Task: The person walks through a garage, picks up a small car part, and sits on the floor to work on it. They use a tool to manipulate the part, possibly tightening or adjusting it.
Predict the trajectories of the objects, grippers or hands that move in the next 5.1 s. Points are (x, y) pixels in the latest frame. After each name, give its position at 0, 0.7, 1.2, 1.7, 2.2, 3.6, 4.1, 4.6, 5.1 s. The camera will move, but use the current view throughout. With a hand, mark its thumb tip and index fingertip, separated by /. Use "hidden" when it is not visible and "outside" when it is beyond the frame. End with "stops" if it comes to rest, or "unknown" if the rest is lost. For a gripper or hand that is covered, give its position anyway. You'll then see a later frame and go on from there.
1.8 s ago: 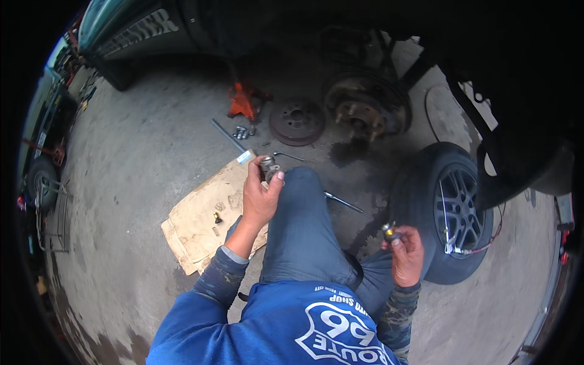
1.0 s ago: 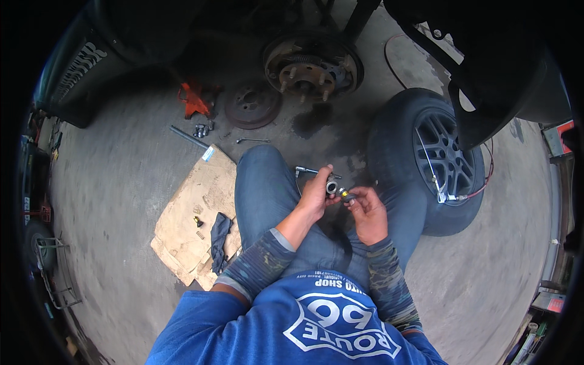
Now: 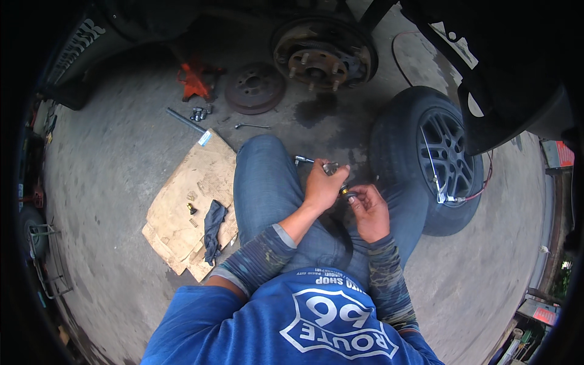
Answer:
grey metal wheel cylinder body: (334, 175) (332, 179) (335, 180) (335, 183) (334, 181) (322, 179) (325, 182) (327, 177) (340, 188)
brass piston with black rubber boot: (347, 193) (344, 194) (349, 190) (350, 195) (350, 191) (335, 192) (340, 194) (350, 198) (360, 188)
left hand: (345, 166)/(332, 165) (340, 166)/(333, 169) (343, 167)/(336, 173) (342, 172)/(335, 174) (342, 167)/(332, 173) (328, 166)/(325, 172) (332, 169)/(329, 175) (332, 160)/(329, 170) (341, 171)/(343, 173)
right hand: (351, 199)/(352, 192) (350, 198)/(350, 193) (348, 200)/(354, 187) (349, 200)/(355, 193) (352, 199)/(360, 195) (335, 198)/(343, 190) (339, 198)/(345, 195) (347, 202)/(354, 199) (364, 188)/(357, 188)

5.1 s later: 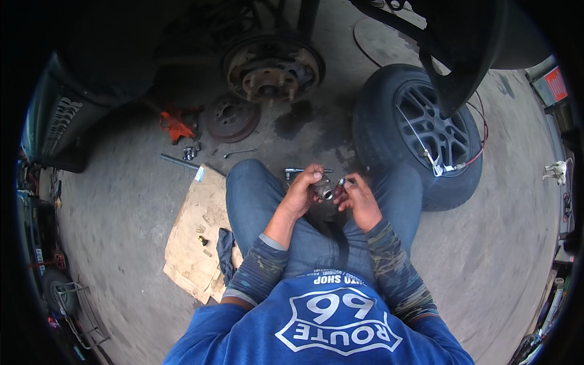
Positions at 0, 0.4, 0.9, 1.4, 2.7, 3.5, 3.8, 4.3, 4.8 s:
brass piston with black rubber boot: (342, 183) (341, 184) (344, 184) (338, 185) (339, 187) (339, 186) (342, 187) (351, 179) (328, 190)
left hand: (318, 173)/(323, 174) (318, 169)/(323, 163) (311, 174)/(322, 172) (315, 179)/(324, 179) (322, 184)/(324, 182) (324, 180)/(325, 182) (325, 181)/(326, 182) (315, 170)/(316, 166) (310, 170)/(309, 164)
right hand: (346, 183)/(340, 184) (340, 185)/(335, 183) (343, 191)/(345, 174) (339, 190)/(345, 182) (341, 190)/(345, 188) (341, 189)/(345, 189) (346, 186)/(349, 187) (353, 179)/(356, 179) (329, 194)/(334, 189)

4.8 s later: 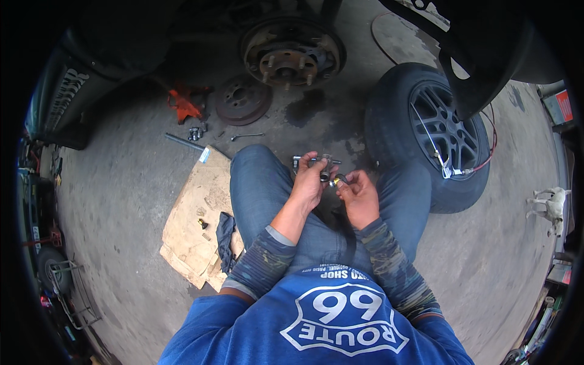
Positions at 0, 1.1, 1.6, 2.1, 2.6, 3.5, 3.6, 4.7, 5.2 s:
brass piston with black rubber boot: (339, 181) (347, 170) (349, 171) (341, 198) hidden hidden hidden hidden (350, 165)
left hand: (321, 158)/(320, 153) (315, 155)/(324, 158) (320, 155)/(330, 160) (319, 154)/(327, 159) (326, 158)/(332, 162) (323, 157)/(326, 158) (324, 156)/(326, 158) (321, 154)/(327, 159) (317, 149)/(325, 152)
right hand: (339, 185)/(344, 181) (348, 174)/(356, 172) (350, 174)/(358, 174) (343, 204)/(335, 174) (338, 205)/(336, 177) (336, 207)/(333, 176) (336, 206)/(333, 175) (342, 200)/(339, 183) (352, 163)/(354, 165)

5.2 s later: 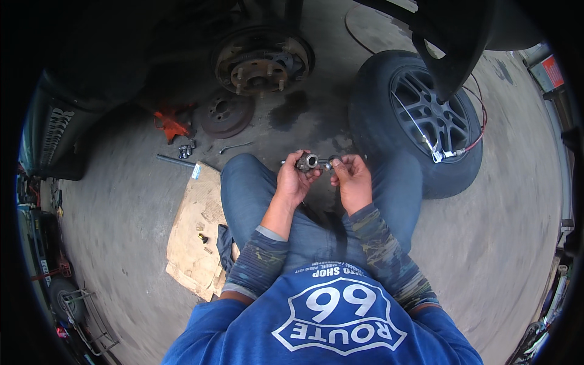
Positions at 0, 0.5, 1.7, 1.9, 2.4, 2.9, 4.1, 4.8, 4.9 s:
grey metal wheel cylinder body: (308, 162) (313, 162) (316, 164) (316, 164) (316, 187) (323, 190) (318, 197) (321, 186) (320, 185)
brass piston with black rubber boot: (333, 163) (332, 160) (332, 178) (331, 180) (345, 173) (346, 182) (340, 182) stops
left hand: (299, 151)/(308, 153) (306, 151)/(310, 148) (314, 155)/(316, 152) (314, 155)/(316, 152) (330, 174)/(332, 167) (340, 187)/(338, 182) (330, 181)/(335, 178) (333, 187)/(336, 179) (333, 187)/(335, 180)
right hand: (334, 161)/(337, 163) (332, 164)/(340, 162) (338, 182)/(337, 173) (337, 185)/(338, 176) (353, 176)/(352, 169) (350, 182)/(348, 176) stops

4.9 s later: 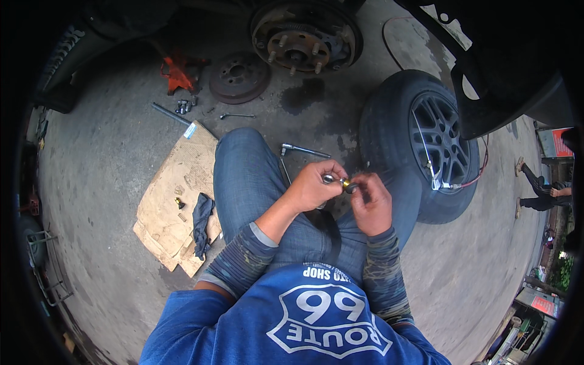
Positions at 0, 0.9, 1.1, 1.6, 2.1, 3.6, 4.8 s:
grey metal wheel cylinder body: (327, 182) (321, 195) stops
left hand: (340, 186)/(343, 180) (337, 172)/(341, 180) (338, 172)/(342, 180) (339, 175)/(344, 176) (339, 175)/(344, 175) (343, 180)/(345, 175) (344, 183)/(348, 174)

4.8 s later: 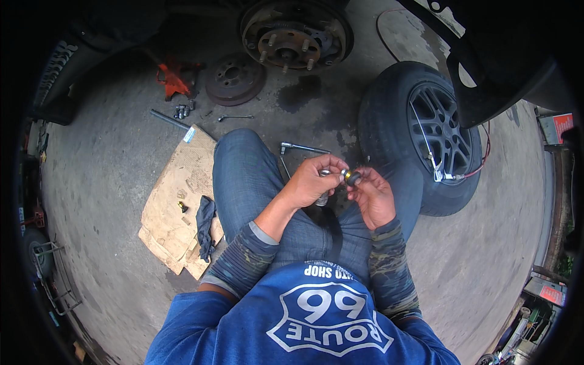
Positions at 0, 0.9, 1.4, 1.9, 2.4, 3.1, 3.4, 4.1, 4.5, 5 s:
grey metal wheel cylinder body: (322, 190) (318, 168) (321, 169) (321, 170) (319, 166) (322, 169) stops
brass piston with black rubber boot: (350, 176) (330, 181) (329, 182) (330, 183) (329, 181) (332, 182) (334, 178) (336, 184) (334, 182) (339, 178)
left hand: (342, 178)/(346, 169) (306, 142)/(317, 154) (311, 142)/(321, 156) (312, 144)/(321, 157) (307, 144)/(318, 155) (311, 144)/(320, 156) (312, 145)/(322, 158) (321, 149)/(324, 162) (321, 152)/(326, 164) (322, 156)/(330, 158)
right hand: (358, 179)/(357, 173) (336, 188)/(337, 178) (335, 188)/(337, 178) (335, 188)/(335, 179) (336, 186)/(335, 178) (337, 186)/(335, 176) (340, 183)/(339, 170) (339, 187)/(339, 180) (340, 185)/(339, 180) (342, 180)/(343, 177)

